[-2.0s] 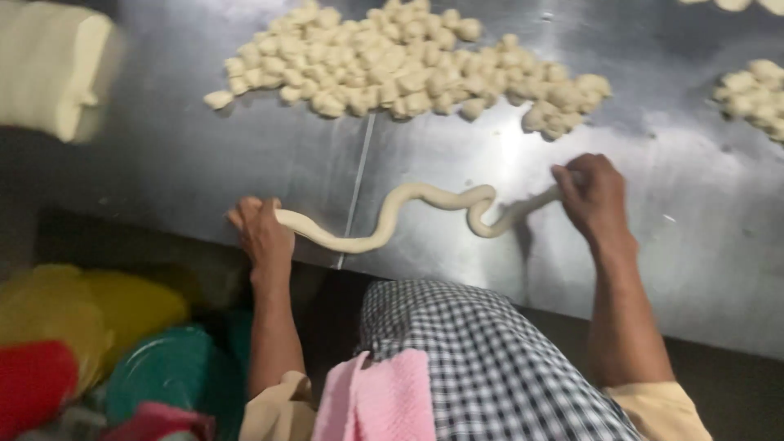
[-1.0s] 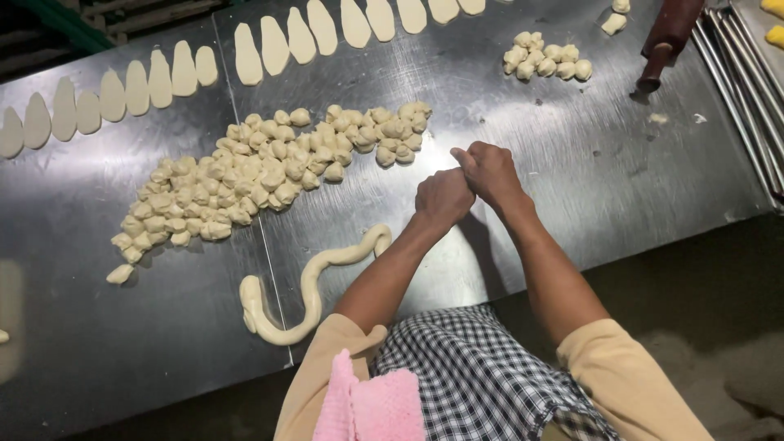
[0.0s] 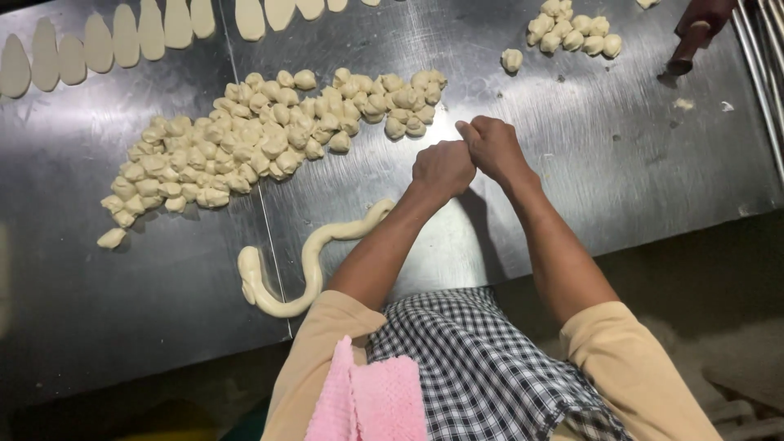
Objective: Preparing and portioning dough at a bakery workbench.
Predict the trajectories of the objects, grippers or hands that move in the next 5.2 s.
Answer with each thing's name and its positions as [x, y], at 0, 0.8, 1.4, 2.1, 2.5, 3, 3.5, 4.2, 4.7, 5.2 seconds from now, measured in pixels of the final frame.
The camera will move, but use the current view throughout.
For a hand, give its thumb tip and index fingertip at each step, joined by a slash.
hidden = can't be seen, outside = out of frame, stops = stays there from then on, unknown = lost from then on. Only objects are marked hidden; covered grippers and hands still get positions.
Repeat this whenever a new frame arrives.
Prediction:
long dough rope: [318, 239] [335, 232] [340, 226] [335, 228] [343, 227] [344, 227] [341, 225] [347, 226] [340, 226] [357, 221]
small dough piece: hidden hidden hidden hidden hidden [484, 115] [506, 104] stops
left hand: [465, 159]/[458, 166] [468, 162]/[461, 165] [451, 158]/[451, 135] [443, 172]/[450, 145] [460, 178]/[453, 175] [443, 167]/[445, 126] [459, 165]/[450, 169] [442, 181]/[435, 177] [430, 184]/[423, 144] [446, 176]/[440, 181]
right hand: [461, 125]/[473, 143] [460, 127]/[472, 138] [454, 150]/[458, 142] [453, 132]/[478, 118] [452, 142]/[467, 149] [450, 141]/[460, 148] [455, 128]/[465, 145] [434, 149]/[446, 155] [438, 140]/[457, 127] [440, 139]/[452, 156]

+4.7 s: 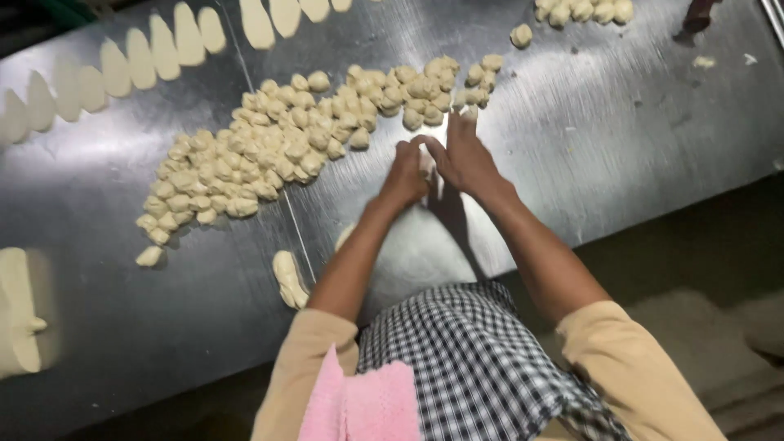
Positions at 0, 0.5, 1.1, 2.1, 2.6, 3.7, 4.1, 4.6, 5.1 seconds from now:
long dough rope: [344, 235] [360, 229] [364, 227] [353, 243] [373, 284] [369, 289] [364, 279] [368, 279] [362, 271]
left hand: [430, 184]/[419, 144] [445, 174]/[440, 179] [428, 189]/[433, 180] [417, 191]/[413, 195] [426, 200]/[420, 166] [422, 223]/[418, 219] [403, 182]/[393, 185] [421, 210]/[416, 207] [401, 210]/[401, 177]
right hand: [430, 142]/[449, 126] [434, 138]/[449, 154] [421, 181]/[427, 176] [405, 158]/[418, 164] [422, 176]/[436, 174] [402, 198]/[416, 202] [388, 213]/[385, 215] [405, 181]/[418, 188] [404, 169]/[423, 168]

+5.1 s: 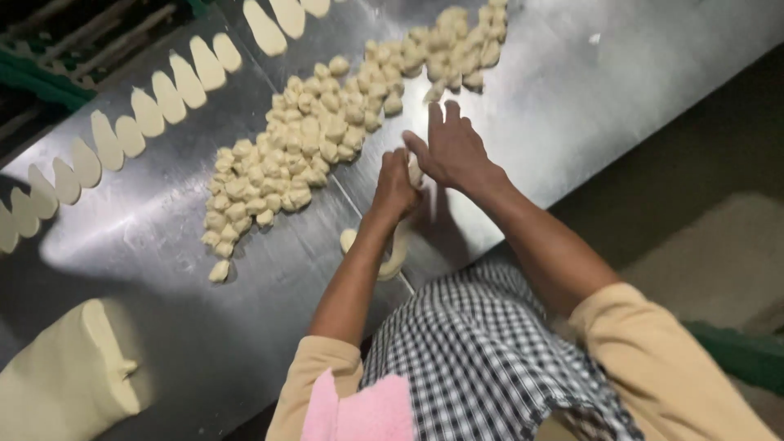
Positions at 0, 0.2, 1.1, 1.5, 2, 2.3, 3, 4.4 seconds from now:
long dough rope: [396, 255] [398, 257] [402, 244] [396, 241] [388, 250] [357, 233] [372, 222] [413, 188]
left hand: [418, 185]/[408, 152] [426, 191]/[424, 184] [423, 181]/[426, 172] [428, 172]/[420, 170] [412, 194]/[417, 198] [424, 173]/[417, 173] [439, 175]/[431, 179] [427, 190]/[426, 180]
right hand: [407, 141]/[427, 134] [412, 173]/[419, 174] [416, 170]/[423, 172] [425, 172]/[432, 179] [402, 182]/[410, 181] [416, 164]/[428, 172] [417, 144]/[433, 154] [411, 182]/[416, 180]

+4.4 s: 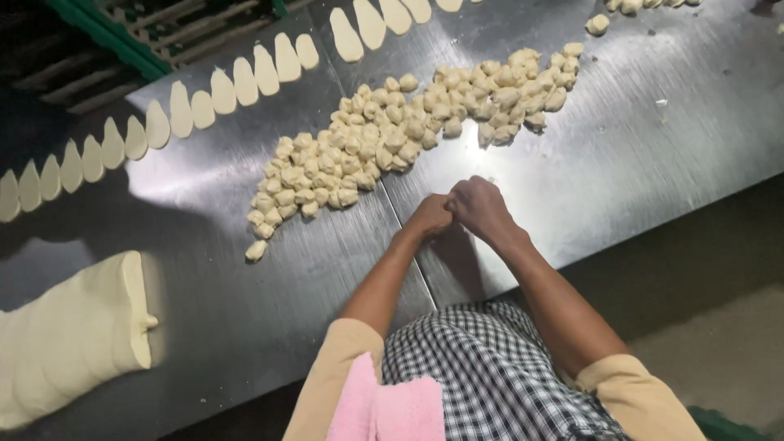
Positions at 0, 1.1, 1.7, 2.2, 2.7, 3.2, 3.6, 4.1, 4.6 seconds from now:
long dough rope: [450, 206] [466, 191] [448, 200] [442, 206] [447, 206] [385, 216] [394, 312] [210, 373] [214, 409]
left hand: [462, 210]/[463, 201] [480, 201]/[469, 197] [449, 212]/[446, 181] [453, 203]/[443, 203] [452, 210]/[448, 217] [406, 217]/[396, 224] [399, 316]/[393, 307] [217, 376]/[206, 373] [213, 414]/[212, 405]
right hand: [450, 199]/[454, 199] [468, 162]/[479, 171] [446, 186]/[458, 184] [449, 199]/[453, 210] [446, 199]/[456, 201] [408, 336]/[406, 334] [499, 244]/[500, 235] [317, 319]/[307, 315] [209, 358]/[215, 348]

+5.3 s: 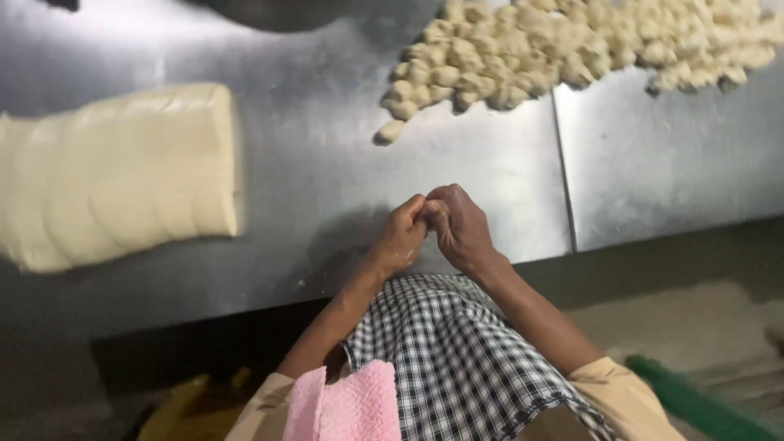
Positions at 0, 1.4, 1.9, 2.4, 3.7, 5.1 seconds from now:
long dough rope: [426, 211] [351, 250] hidden hidden hidden hidden
long knife: hidden hidden hidden [345, 242] [248, 210] [377, 119]
left hand: [433, 215]/[432, 214] [353, 247]/[345, 242] [265, 207]/[256, 210] [348, 249]/[329, 236] [190, 332]/[195, 344] [131, 328]/[143, 362]
right hand: [427, 206]/[430, 197] [587, 133]/[594, 120] [453, 236]/[445, 222] [384, 227]/[394, 198] [264, 236]/[257, 227] [384, 150]/[381, 100]

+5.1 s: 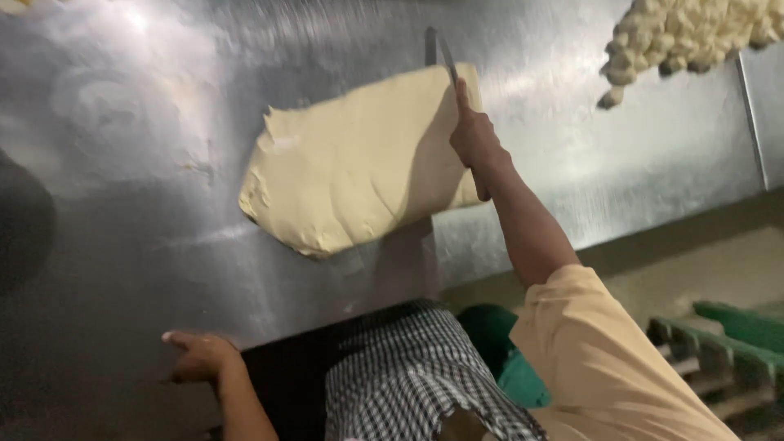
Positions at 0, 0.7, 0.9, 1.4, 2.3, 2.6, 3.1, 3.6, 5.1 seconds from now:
long knife: [459, 104] [514, 177] [507, 153] [502, 134] [516, 157] [511, 157] [510, 137] [556, 245] [534, 256]
left hand: [166, 337]/[178, 375] [208, 324]/[198, 375] [207, 326]/[209, 361] [222, 328]/[208, 372] [231, 316]/[232, 348] [231, 309]/[226, 361] [229, 301]/[209, 344] [241, 378]/[206, 353] [198, 372]/[203, 392]
right hand: [464, 138]/[466, 83] [515, 220]/[524, 172] [502, 171]/[509, 123] [496, 143]/[502, 97] [510, 173]/[518, 128] [506, 174]/[511, 128] [512, 162]/[512, 112] [556, 270]/[563, 226] [536, 295]/[541, 248]

